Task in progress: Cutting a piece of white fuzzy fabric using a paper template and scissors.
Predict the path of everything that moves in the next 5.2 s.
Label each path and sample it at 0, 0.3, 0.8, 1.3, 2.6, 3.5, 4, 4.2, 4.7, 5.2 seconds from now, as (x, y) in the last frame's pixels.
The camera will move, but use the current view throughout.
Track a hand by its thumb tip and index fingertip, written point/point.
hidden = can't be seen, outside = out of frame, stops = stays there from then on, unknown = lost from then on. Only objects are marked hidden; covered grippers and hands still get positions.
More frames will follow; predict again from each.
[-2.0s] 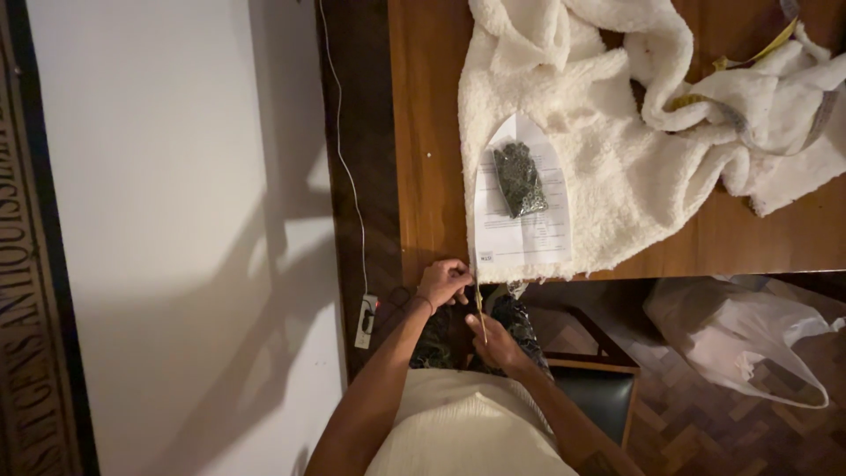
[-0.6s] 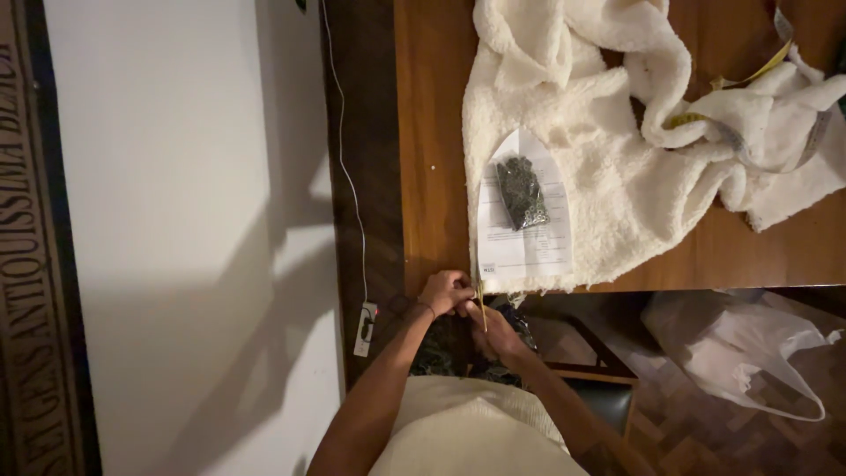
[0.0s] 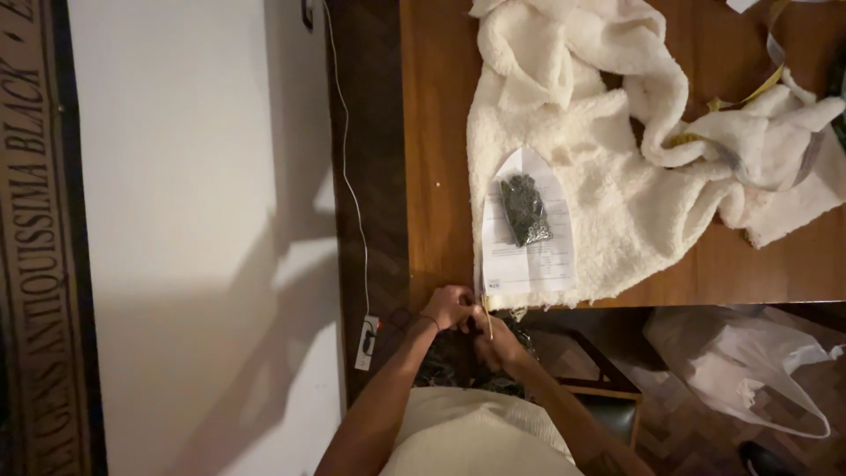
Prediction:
gold-handled scissors: (485, 304) (485, 300) (485, 291) (484, 282) (483, 275) (482, 269) (483, 268) (483, 262) (483, 259) (483, 251)
left hand: (477, 307)/(475, 304) (476, 309)/(475, 306) (480, 309)/(474, 308) (477, 308)/(472, 311) (470, 228)/(470, 244) (476, 249)/(473, 251) (477, 251)/(474, 253) stops
right hand: (478, 308)/(467, 330) (475, 308)/(468, 332) (478, 297)/(470, 328) (476, 285)/(469, 318) (485, 277)/(482, 310) (476, 276)/(469, 301) (474, 275)/(473, 298) (476, 271)/(477, 297) (475, 264)/(474, 290) (478, 257)/(465, 280)

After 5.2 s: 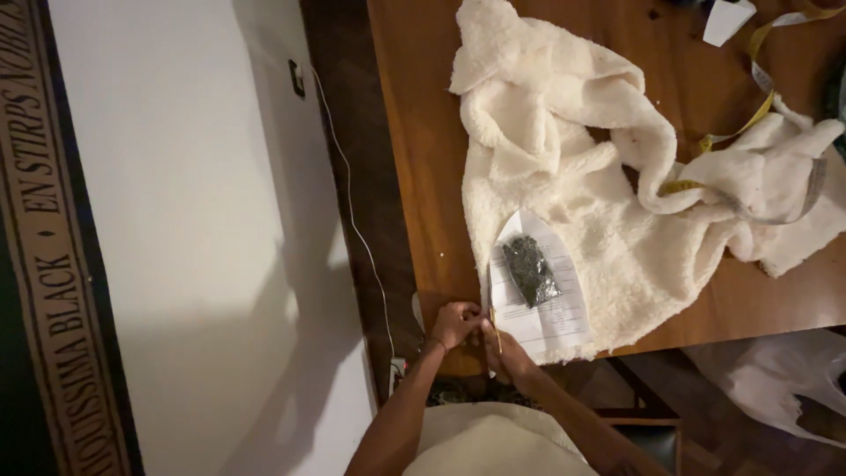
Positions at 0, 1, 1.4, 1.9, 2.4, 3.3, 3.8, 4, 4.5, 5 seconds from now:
gold-handled scissors: (492, 316) (492, 304) (493, 297) (492, 291) (493, 287) (487, 274) (488, 276) (496, 280) (497, 278) (495, 273)
left hand: (485, 317)/(479, 312) (483, 323)/(478, 317) (483, 322)/(478, 319) (480, 323)/(478, 324) (473, 326)/(478, 316) (468, 320)/(476, 319) (455, 286)/(457, 274) (472, 261)/(491, 235) (477, 265)/(497, 244) (474, 265)/(495, 248)
right hand: (488, 323)/(477, 346) (488, 307)/(468, 329) (486, 303)/(487, 329) (485, 295)/(477, 321) (484, 291)/(481, 319) (478, 273)/(469, 292) (479, 278)/(474, 302) (486, 285)/(482, 307) (485, 283)/(474, 294) (481, 277)/(486, 267)

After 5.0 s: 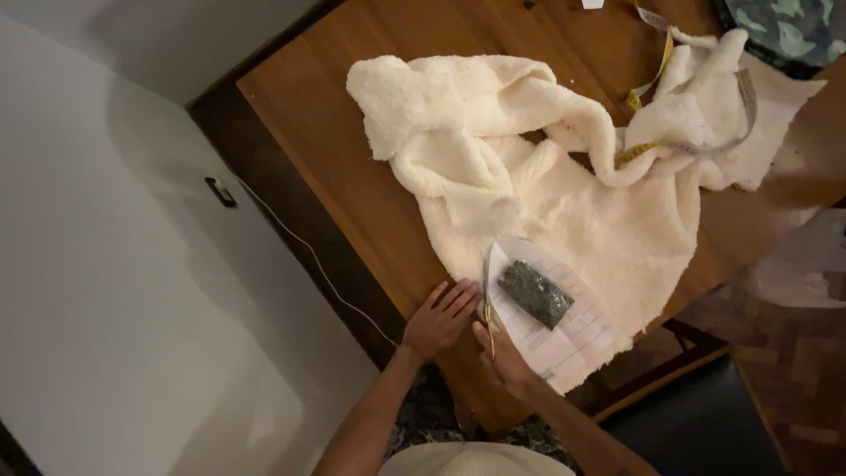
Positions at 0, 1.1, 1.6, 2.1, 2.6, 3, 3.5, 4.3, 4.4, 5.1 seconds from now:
gold-handled scissors: (488, 313) (488, 308) (486, 298) (487, 293) (489, 286) (489, 279) (488, 281) (488, 268) (488, 269) (489, 261)
left hand: (465, 318)/(477, 293) (467, 326)/(476, 301) (466, 329)/(474, 303) stops
right hand: (477, 326)/(477, 310) (475, 319)/(471, 307) (475, 308)/(469, 302) (478, 299)/(472, 322) (481, 290)/(472, 310) (480, 286)/(472, 305) (476, 285)/(465, 295) (476, 272)/(472, 295) (475, 275)/(469, 298) (477, 264)/(470, 289)

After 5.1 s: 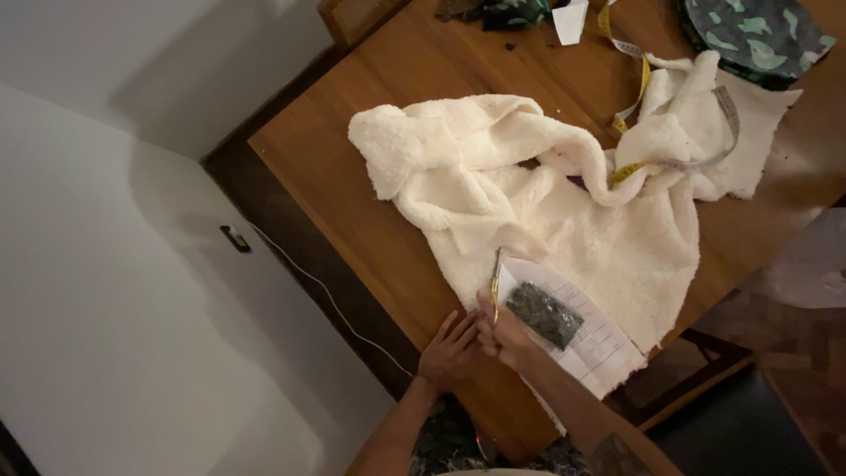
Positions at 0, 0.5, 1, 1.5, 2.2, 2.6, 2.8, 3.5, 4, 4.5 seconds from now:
gold-handled scissors: (496, 287) (508, 333) (576, 420) outside outside outside (834, 451) (708, 371) (670, 378) (751, 449)
small plastic bag of dark items: (545, 315) (545, 315) (545, 315) (545, 315) (545, 315) (545, 315) (545, 315) (545, 315) (545, 315) (528, 373)
left hand: (479, 352)/(483, 333) (484, 326)/(484, 300) (487, 293)/(497, 260) (488, 291)/(494, 267) (453, 434)/(441, 419) (464, 447)/(455, 433) (485, 437)/(476, 424) (540, 393)/(503, 370) (537, 413)/(501, 394) (521, 434)/(511, 428)
right hand: (484, 291)/(481, 317) (506, 328)/(500, 357) (530, 403)/(528, 427) (661, 347)/(640, 341) (834, 131)/(764, 142) (702, 292)/(670, 285) (666, 333)/(642, 333) (621, 316)/(622, 295) (597, 325)/(593, 308) (523, 370)/(518, 321)

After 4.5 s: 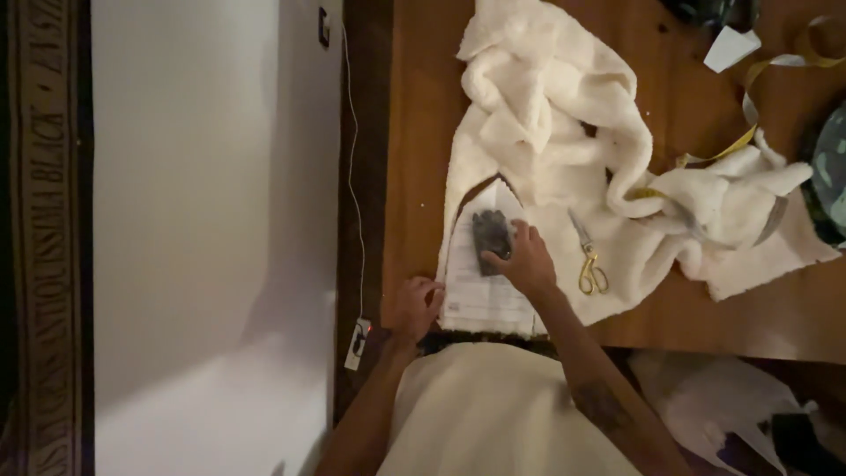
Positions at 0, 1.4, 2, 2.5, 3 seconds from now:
pointed paper template: (486, 262) (483, 246) (380, 214) (444, 167) (471, 111)
small plastic bag of dark items: (492, 241) (585, 246) (609, 245) stops
pointed piece of white fuzzy fabric: hidden (494, 316) (494, 316) (509, 269) (513, 270)
left hand: (445, 295)/(442, 288) (442, 264)/(440, 263) (354, 247)/(352, 246) (412, 197)/(408, 196) (432, 136)/(418, 127)
right hand: (486, 256)/(515, 223) (564, 254)/(607, 213) (494, 323)/(496, 287) (512, 325)/(499, 303) (537, 340)/(552, 341)

